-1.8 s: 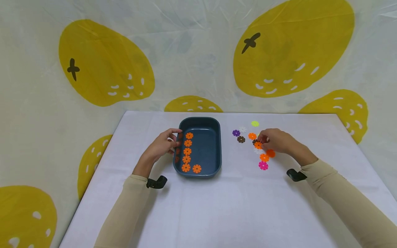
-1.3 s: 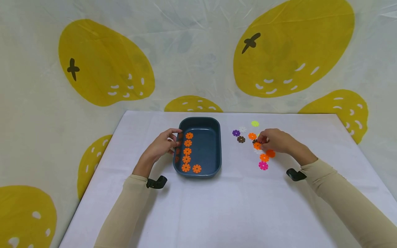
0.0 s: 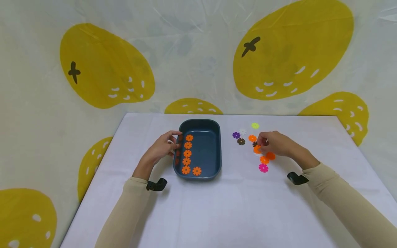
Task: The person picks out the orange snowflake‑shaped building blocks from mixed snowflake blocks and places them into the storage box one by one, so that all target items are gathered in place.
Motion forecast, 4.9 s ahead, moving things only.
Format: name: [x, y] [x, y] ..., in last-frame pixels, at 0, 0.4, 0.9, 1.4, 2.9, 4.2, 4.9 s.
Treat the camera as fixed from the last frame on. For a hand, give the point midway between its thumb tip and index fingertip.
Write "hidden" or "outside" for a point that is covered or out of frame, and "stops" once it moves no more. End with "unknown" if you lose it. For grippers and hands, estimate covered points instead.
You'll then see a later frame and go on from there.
orange snowflake block: [257, 149] [257, 150] [256, 150] [255, 150] [231, 144] [210, 151] [201, 154]
right hand: [264, 149] [264, 149] [263, 151] [261, 152] [236, 145] [214, 151] [205, 154]

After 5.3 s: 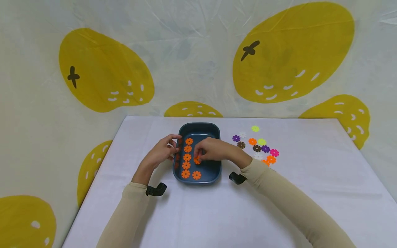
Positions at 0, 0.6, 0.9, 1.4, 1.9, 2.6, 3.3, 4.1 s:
right hand: [201, 160] [199, 164] [199, 164] [203, 158] [210, 153] [227, 147] [242, 145] [253, 142]

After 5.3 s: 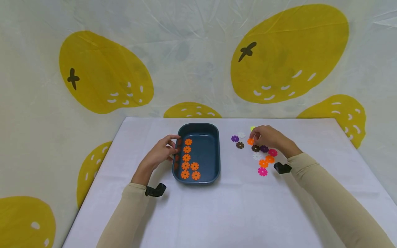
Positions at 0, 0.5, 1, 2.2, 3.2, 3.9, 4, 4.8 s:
orange snowflake block: [251, 142] [251, 142] [251, 142] [248, 143] [243, 141] [237, 138] [236, 138] [227, 137]
right hand: [257, 142] [257, 142] [257, 142] [253, 142] [248, 142] [242, 139] [241, 139] [232, 139]

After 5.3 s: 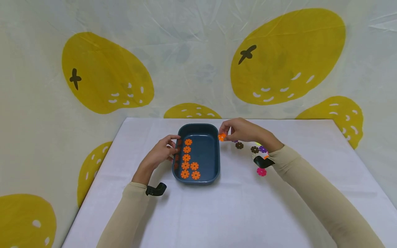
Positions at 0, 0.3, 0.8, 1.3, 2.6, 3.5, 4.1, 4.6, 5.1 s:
orange snowflake block: [222, 137] [219, 137] [212, 138] [207, 144] [197, 153] [195, 157] stops
right hand: [227, 138] [222, 138] [216, 139] [210, 144] [200, 155] [198, 157] [204, 153] [211, 152] [222, 152]

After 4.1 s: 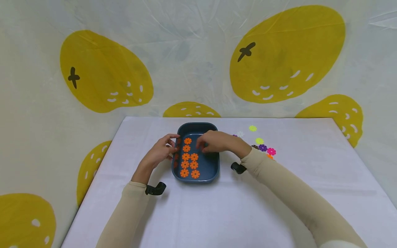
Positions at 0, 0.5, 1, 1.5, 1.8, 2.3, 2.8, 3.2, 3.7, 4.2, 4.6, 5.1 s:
right hand: [203, 151] [211, 151] [221, 151] [236, 154] [244, 156] [253, 159] [262, 163] [265, 164] stops

